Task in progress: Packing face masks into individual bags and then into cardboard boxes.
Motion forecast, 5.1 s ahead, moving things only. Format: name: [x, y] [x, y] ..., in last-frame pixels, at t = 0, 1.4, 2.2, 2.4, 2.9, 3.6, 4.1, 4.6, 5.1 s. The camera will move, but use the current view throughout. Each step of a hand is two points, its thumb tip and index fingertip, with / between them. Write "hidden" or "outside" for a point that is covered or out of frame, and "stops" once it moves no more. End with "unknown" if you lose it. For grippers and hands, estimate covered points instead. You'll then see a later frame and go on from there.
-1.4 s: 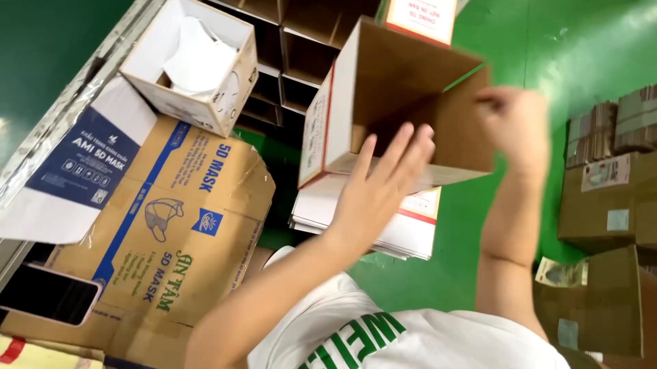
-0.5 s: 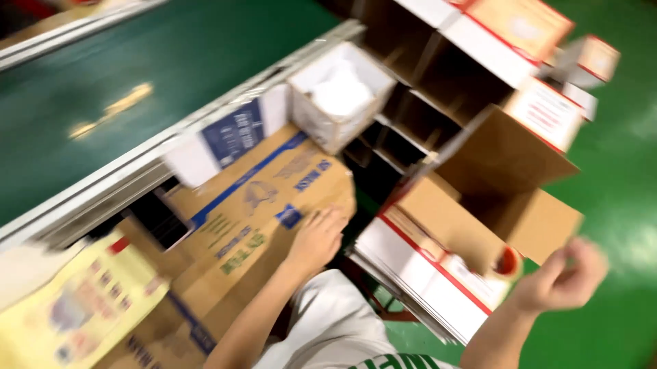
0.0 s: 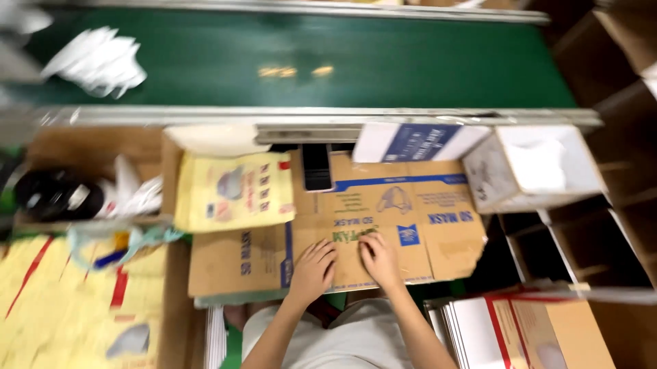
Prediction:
stack of white face masks: [97, 62] [168, 51] [348, 222] [351, 222] [341, 232] [341, 194] stops
single white face mask: hidden hidden hidden hidden hidden [350, 222] [354, 219] [363, 223] [380, 224]
left hand: [332, 265]/[332, 252] [220, 83]/[157, 38] [347, 252]/[330, 197] [354, 248]/[329, 196] [341, 255]/[322, 220] [330, 218]/[336, 220] [337, 223]/[337, 220] [347, 235]/[346, 230] [326, 228]/[341, 209]
right hand: [363, 244]/[362, 239] [364, 237]/[363, 234] [356, 246]/[366, 216] [351, 250]/[368, 212] [341, 253]/[374, 213] [380, 235]/[375, 230] [391, 221]/[388, 218] [390, 215]/[391, 216] [396, 222]/[393, 211]

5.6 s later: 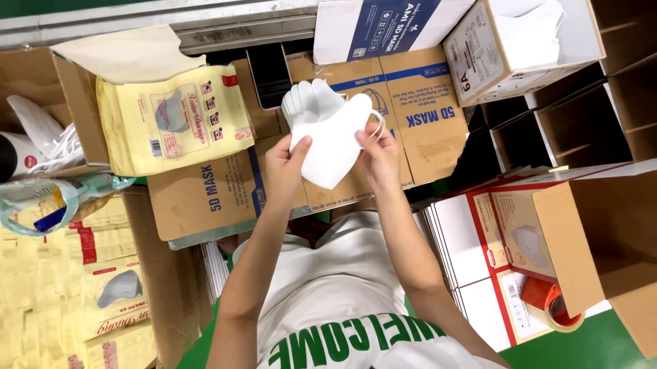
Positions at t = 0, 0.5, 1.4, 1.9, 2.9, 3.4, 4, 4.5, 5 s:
stack of white face masks: [310, 103] [310, 103] [316, 107] [324, 142] [342, 137] [347, 140] [324, 131] [347, 158] [309, 196]
single white face mask: [331, 144] [309, 151] [261, 171] hidden hidden hidden hidden hidden hidden
yellow mask bag: [178, 120] [178, 120] [178, 120] [178, 120] [178, 120] [189, 110] [282, 108] [319, 175] [302, 198]
left hand: [306, 140]/[310, 135] [280, 144]/[284, 139] [247, 188]/[239, 179] [312, 162]/[302, 136] [247, 111]/[232, 98] [228, 105]/[225, 101] [314, 158]/[310, 138] [316, 171]/[297, 126] [325, 182]/[310, 170]
right hand: [362, 135]/[364, 126] [374, 139]/[376, 134] [320, 146]/[312, 118] [341, 163]/[373, 113] [351, 149]/[355, 138] [361, 149]/[364, 136] [344, 142]/[351, 119] [354, 161]/[359, 139] [348, 185]/[342, 168]

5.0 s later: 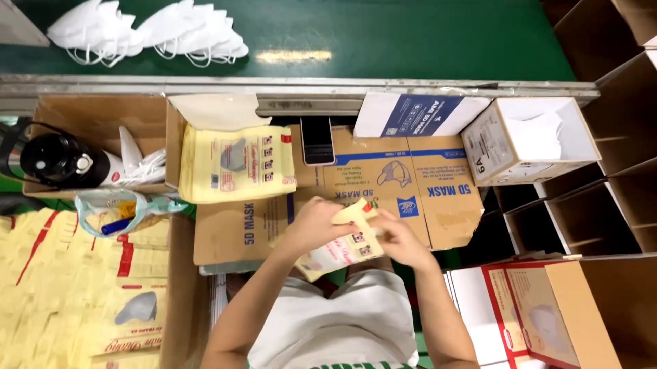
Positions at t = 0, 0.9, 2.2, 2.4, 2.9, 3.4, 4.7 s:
stack of white face masks: [337, 246] [351, 245] [477, 156] stops
yellow mask bag: [334, 242] [354, 237] [484, 150] stops
stack of white face masks: [195, 33] [195, 33] [360, 56] [448, 136] [366, 199] [366, 189] [373, 191]
yellow mask bag: [239, 163] [239, 163] [239, 163] [239, 163] [239, 163] [239, 163] [325, 175]
left hand: [354, 233]/[342, 221] [356, 224]/[354, 220] [360, 66]/[363, 54] [424, 191]/[433, 130] [368, 224]/[349, 172] [365, 207]/[359, 191] [356, 212]/[355, 203]
right hand: [372, 243]/[368, 227] [383, 235]/[385, 217] [406, 178]/[411, 163] [402, 176]/[422, 148] [367, 217]/[385, 182] [375, 208]/[370, 192] [389, 204]/[397, 188]

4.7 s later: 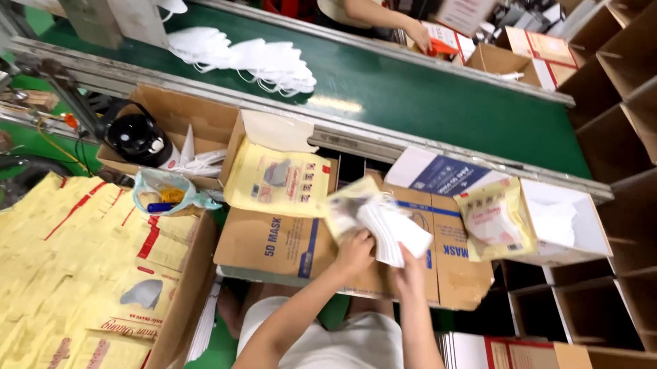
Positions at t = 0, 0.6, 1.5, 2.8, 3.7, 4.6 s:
stack of white face masks: [393, 232] [396, 260] [361, 271] [481, 216] [487, 219] [487, 219]
yellow mask bag: [352, 208] [371, 246] [366, 266] [485, 212] [490, 216] [490, 216]
left hand: [374, 248]/[374, 240] [377, 259]/[386, 231] [372, 241]/[369, 245] [359, 260]/[357, 235] [359, 260]/[358, 239] [357, 257]/[358, 241]
right hand: [406, 247]/[415, 234] [407, 263]/[414, 248] [404, 274]/[407, 254] [490, 223]/[492, 194] [385, 255]/[385, 252] [387, 255]/[389, 252]

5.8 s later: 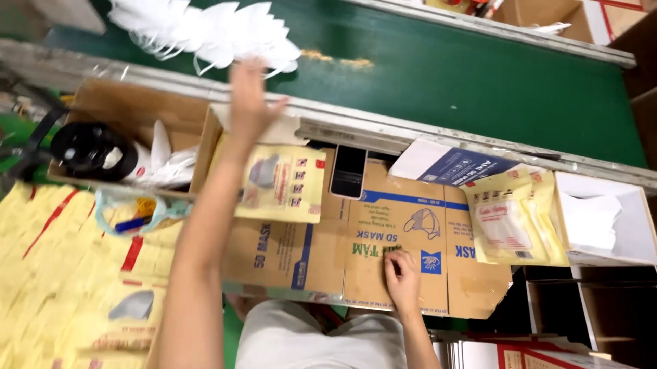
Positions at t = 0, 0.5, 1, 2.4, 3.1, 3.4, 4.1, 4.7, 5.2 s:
stack of white face masks: [249, 39] [270, 26] [336, 201] [374, 229] [402, 236] [386, 246] [399, 260] [327, 272] [342, 264]
yellow mask bag: [272, 181] [272, 181] [272, 181] [272, 181] [261, 179] [356, 202] [369, 224] [339, 265] [354, 255]
left hand: [287, 101]/[264, 63] [273, 55]/[267, 48] [315, 208]/[317, 202] [372, 247]/[367, 225] [295, 184]/[290, 184] [360, 244]/[365, 231] [379, 268]/[377, 256] [371, 263]/[361, 252] [365, 235]/[365, 236]
right hand: [388, 260]/[389, 256] [387, 263]/[388, 257] [407, 249]/[420, 228] [390, 254]/[404, 229] [410, 253]/[415, 245] [380, 247]/[388, 239] [401, 261]/[419, 250] [391, 281]/[392, 264] [395, 273]/[400, 257]

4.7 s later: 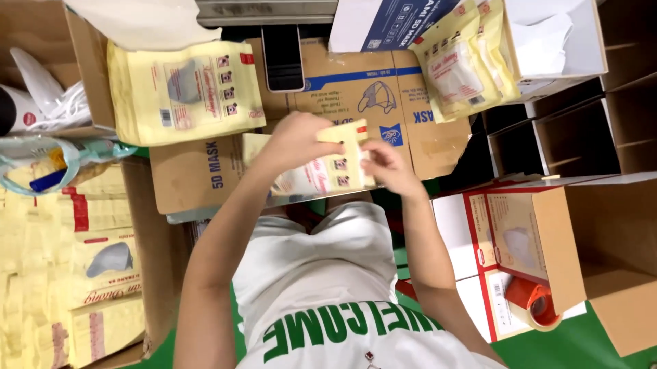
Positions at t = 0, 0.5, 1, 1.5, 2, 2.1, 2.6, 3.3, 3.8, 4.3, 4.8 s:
stack of white face masks: [300, 172] [313, 159] [323, 170] [415, 75] [442, 67] stops
yellow mask bag: [310, 161] [323, 147] [331, 159] [420, 60] [444, 62] stops
stack of white face masks: hidden hidden hidden hidden outside outside outside outside outside outside [310, 53]
left hand: [342, 150]/[330, 141] [329, 121]/[330, 123] [347, 143]/[348, 131] [336, 123]/[318, 95] [334, 152]/[330, 128] [334, 154]/[328, 131] [328, 150]/[325, 130] [330, 149]/[325, 130] [276, 82]/[269, 64] outside [300, 87]/[298, 80]
right hand: [367, 163]/[365, 146] [370, 154]/[371, 136] [356, 152]/[355, 150] [431, 92]/[444, 54] [355, 151]/[356, 136] [341, 156]/[342, 149] [343, 150]/[344, 147] [346, 146]/[345, 144] [343, 148]/[344, 146] [342, 147]/[343, 144] [366, 113]/[388, 85]

